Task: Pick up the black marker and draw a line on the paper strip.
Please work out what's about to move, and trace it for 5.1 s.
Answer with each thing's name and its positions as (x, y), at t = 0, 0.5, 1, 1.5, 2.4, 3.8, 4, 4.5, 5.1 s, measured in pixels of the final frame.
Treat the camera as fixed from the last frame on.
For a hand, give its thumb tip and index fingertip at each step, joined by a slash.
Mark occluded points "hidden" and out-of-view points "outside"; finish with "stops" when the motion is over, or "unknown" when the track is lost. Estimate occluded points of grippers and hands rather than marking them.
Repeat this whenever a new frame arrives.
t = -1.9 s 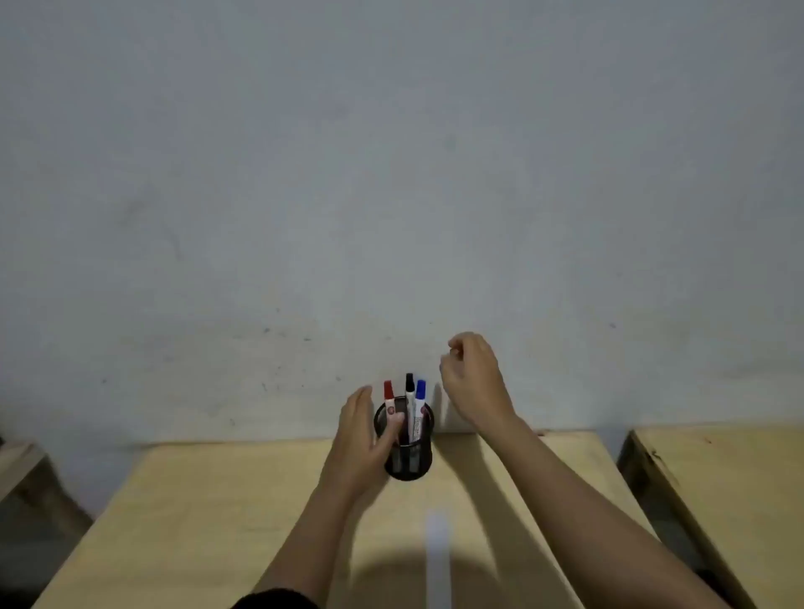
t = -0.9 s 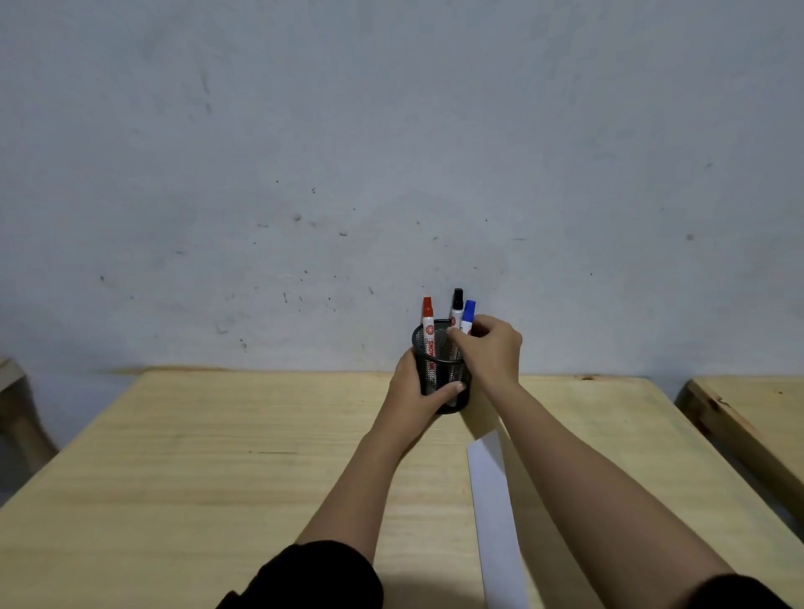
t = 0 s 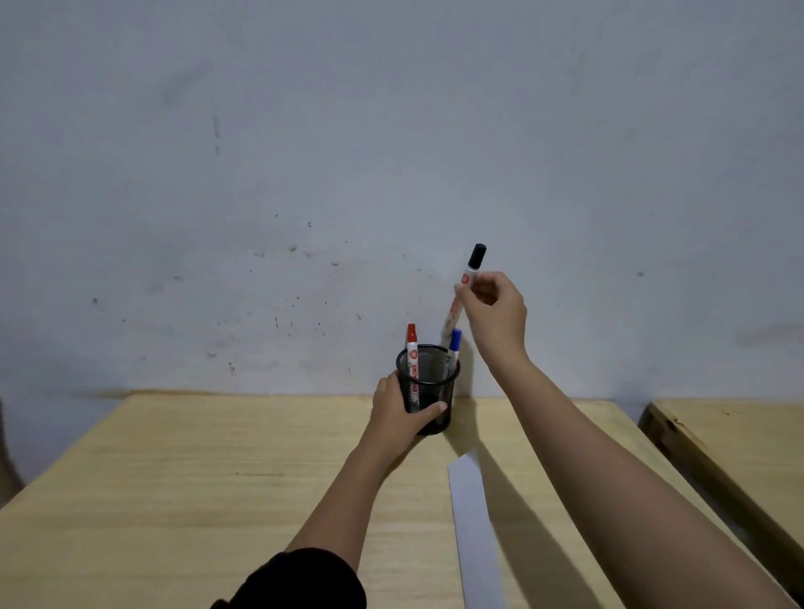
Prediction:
black marker: (462, 291) (484, 387) (472, 461) (517, 444) (499, 424) (537, 447) (550, 453) (529, 440) (494, 436)
black marker cap: (477, 256) (475, 336) (433, 432) (446, 431) (428, 415) hidden (365, 485) stops
left hand: (447, 404)/(418, 374) (414, 390)/(406, 377) (420, 424)/(430, 419) (430, 422)/(439, 421) (421, 411)/(431, 412) (408, 482)/(403, 448) (451, 522)/(447, 479) (481, 566)/(479, 512) (483, 567)/(480, 514)
right hand: (462, 283)/(465, 279) (476, 358)/(473, 354) (473, 455)/(461, 440) (527, 422)/(541, 418) (500, 406)/(505, 401) (510, 428)/(532, 427) (510, 430)/(527, 433) (505, 417)/(508, 422) (457, 437)/(470, 438)

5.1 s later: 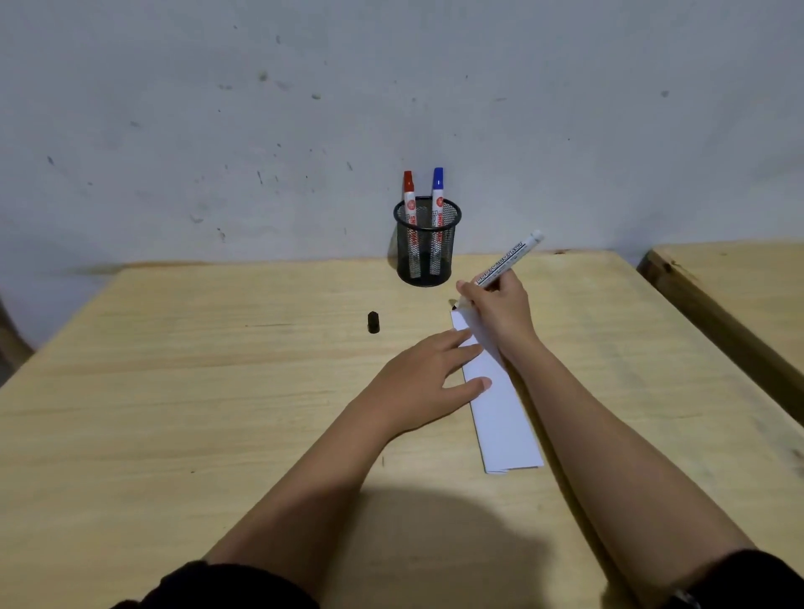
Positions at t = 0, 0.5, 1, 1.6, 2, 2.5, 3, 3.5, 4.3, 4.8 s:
black marker: (499, 269) (497, 269) (500, 268) (548, 271) (573, 263) (573, 262) (559, 258) (555, 268) (485, 258) (479, 215)
black marker cap: (373, 323) (373, 323) (373, 323) (373, 323) (373, 323) (373, 311) (451, 273) (473, 272) (411, 224) (482, 147)
left hand: (487, 377)/(484, 341) (487, 375)/(484, 339) (487, 375)/(484, 338) (488, 376)/(483, 338) (470, 340)/(462, 308) (387, 315)/(392, 311) (441, 271)/(444, 258) (465, 271)/(467, 262) (410, 213)/(405, 201) (436, 166)/(434, 159)
right hand: (461, 278)/(473, 279) (459, 277)/(470, 277) (462, 281)/(471, 281) (504, 270)/(507, 268) (518, 254)/(521, 252) (515, 254)/(516, 251) (500, 251)/(498, 247) (493, 262)/(489, 257) (483, 268)/(483, 252) (462, 248)/(472, 222)

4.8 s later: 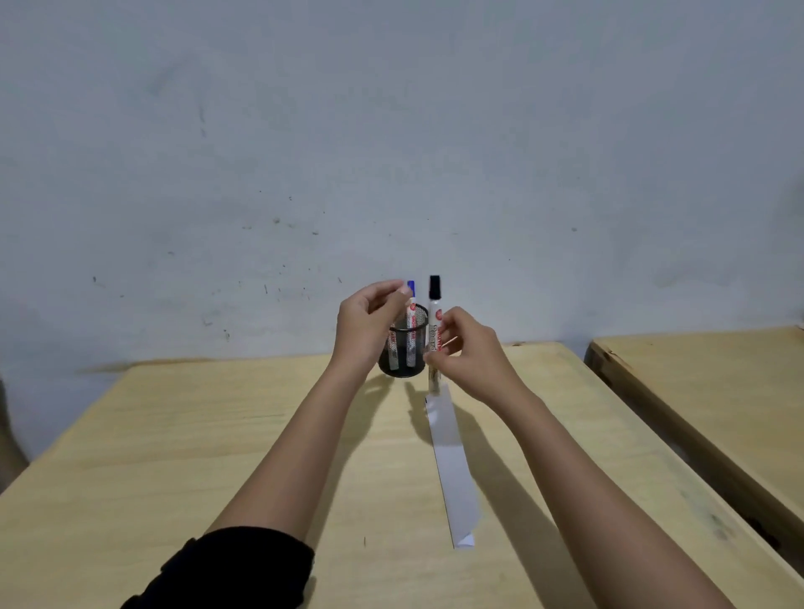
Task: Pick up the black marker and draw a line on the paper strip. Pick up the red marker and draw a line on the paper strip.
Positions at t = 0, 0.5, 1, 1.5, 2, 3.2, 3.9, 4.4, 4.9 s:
black marker: (435, 333) (416, 294) (403, 315) (389, 321) stops
black marker cap: (435, 288) (426, 264) (401, 284) (386, 292) stops
red marker: (392, 342) (392, 342) (392, 342) (392, 342) (385, 314) (443, 313) (438, 374) (458, 368) (453, 359)
red marker cap: (387, 292) (387, 292) (387, 292) (387, 292) (385, 292) (440, 276) (396, 353) (411, 359) (405, 359)
left hand: (406, 293)/(405, 287) (417, 361)/(399, 331) (419, 356)/(396, 338) (419, 358)/(395, 337) (417, 356)/(392, 336) (391, 343)/(384, 328) (391, 346)/(398, 347) (404, 353)/(413, 357) (398, 356)/(411, 356)
right hand: (428, 352)/(435, 332) (411, 292)/(415, 293) (402, 317)/(406, 310) (401, 321)/(405, 308) (393, 311)/(394, 310) (441, 306)/(438, 298) (451, 376)/(452, 363) (457, 350)/(462, 348) (449, 350)/(451, 344)

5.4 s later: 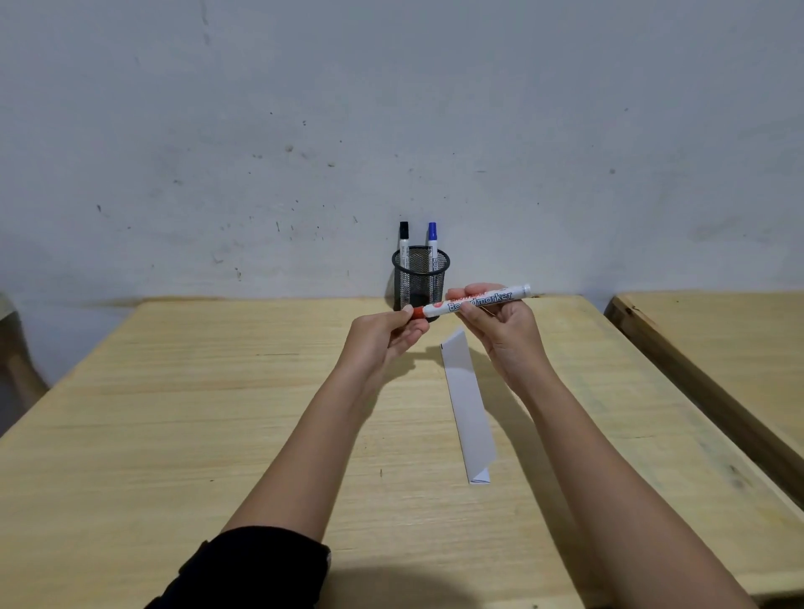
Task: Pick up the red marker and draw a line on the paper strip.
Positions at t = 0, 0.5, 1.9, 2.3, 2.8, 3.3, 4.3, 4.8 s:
red marker: (469, 301) (453, 309) (514, 305) (500, 308) (488, 309) (484, 309) (502, 312) (537, 300)
red marker cap: (416, 313) (404, 326) (374, 347) (374, 347) (374, 347) (374, 347) (374, 347) (389, 341)
left hand: (413, 312)/(421, 318) (404, 322)/(410, 331) (456, 374)/(452, 342) (472, 401)/(470, 374) (472, 402)/(464, 362) (474, 401)/(465, 361) (475, 403)/(465, 362) (432, 346)/(426, 321)
right hand: (460, 303)/(464, 291) (443, 317)/(446, 301) (486, 306)/(504, 299) (470, 310)/(482, 308) (458, 316)/(467, 318) (456, 316)/(466, 312) (468, 311)/(476, 310) (498, 296)/(509, 294)

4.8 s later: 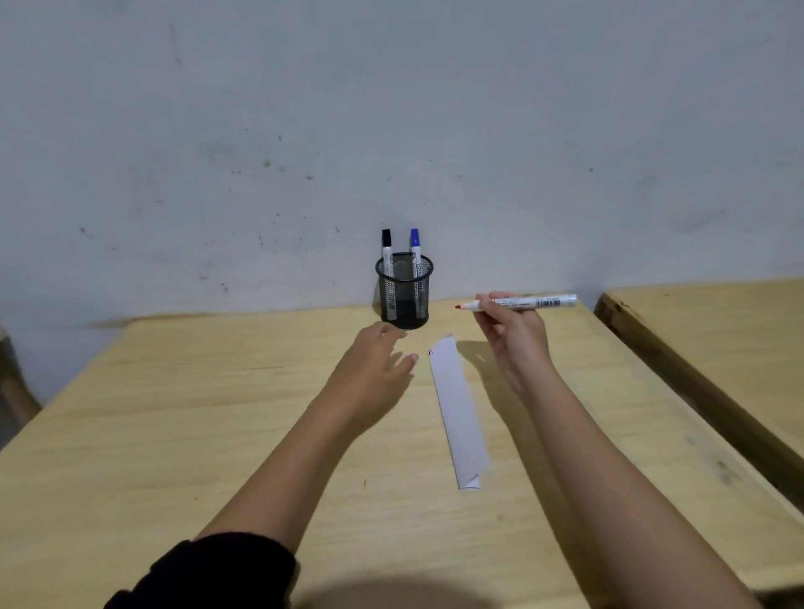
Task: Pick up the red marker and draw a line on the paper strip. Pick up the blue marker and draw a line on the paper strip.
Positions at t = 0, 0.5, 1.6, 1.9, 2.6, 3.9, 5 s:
red marker: (516, 303) (517, 306) (510, 302) (502, 298) (445, 276) (393, 280) (393, 280)
red marker cap: (373, 350) (389, 344) (451, 306) (445, 298) (443, 231) (375, 251) (375, 251)
blue marker: (417, 272) (417, 272) (417, 272) (417, 272) (417, 272) (415, 267) (439, 230)
blue marker cap: (415, 237) (415, 237) (415, 237) (415, 237) (415, 237) (412, 237) (440, 198)
left hand: (415, 353)/(409, 328) (390, 343)/(389, 339) (449, 303)/(447, 300) (441, 296)/(442, 290) (408, 236)/(418, 238) (416, 304)/(399, 285) (393, 298)/(381, 286)
right hand: (478, 300)/(489, 297) (479, 303)/(491, 299) (466, 303)/(479, 297) (473, 292)/(477, 282) (439, 296)/(444, 280) (411, 255)/(417, 247) (436, 225)/(434, 210)

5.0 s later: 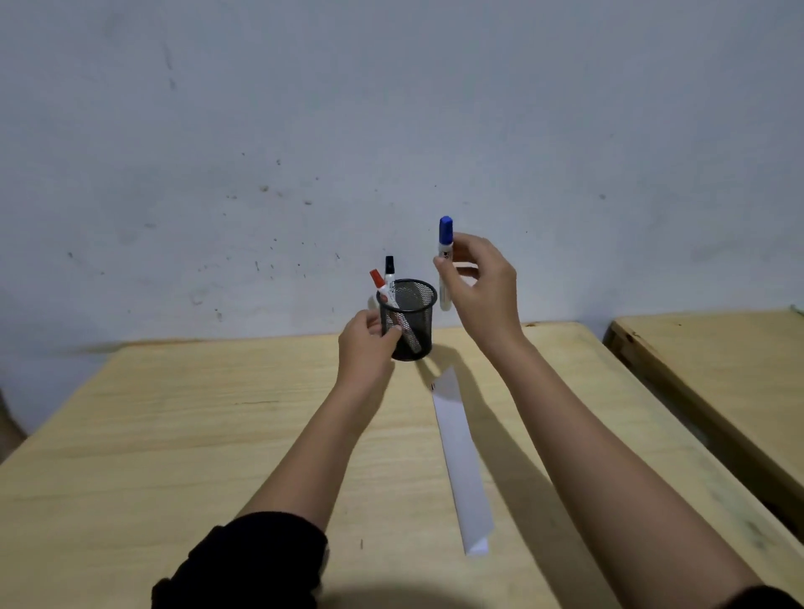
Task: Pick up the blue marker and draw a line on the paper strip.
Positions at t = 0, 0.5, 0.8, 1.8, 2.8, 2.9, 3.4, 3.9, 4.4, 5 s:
blue marker: (445, 262) (454, 355) (451, 330) (477, 330) (486, 352) (485, 350) (497, 349) (479, 350) stops
blue marker cap: (446, 230) (428, 340) (404, 314) (413, 337) (366, 398) stops
left hand: (394, 328)/(383, 315) (425, 340)/(427, 330) (396, 313)/(402, 305) (400, 334)/(412, 332) (375, 391)/(362, 377) (368, 378)/(357, 360) (459, 445)/(456, 411) (462, 448)/(453, 403) stops
right hand: (441, 257)/(439, 242) (448, 355)/(429, 336) (462, 343)/(457, 326) (469, 333)/(466, 316) (463, 351)/(475, 345) (463, 349)/(476, 345) (493, 331)/(486, 343) (450, 357)/(457, 360) stops

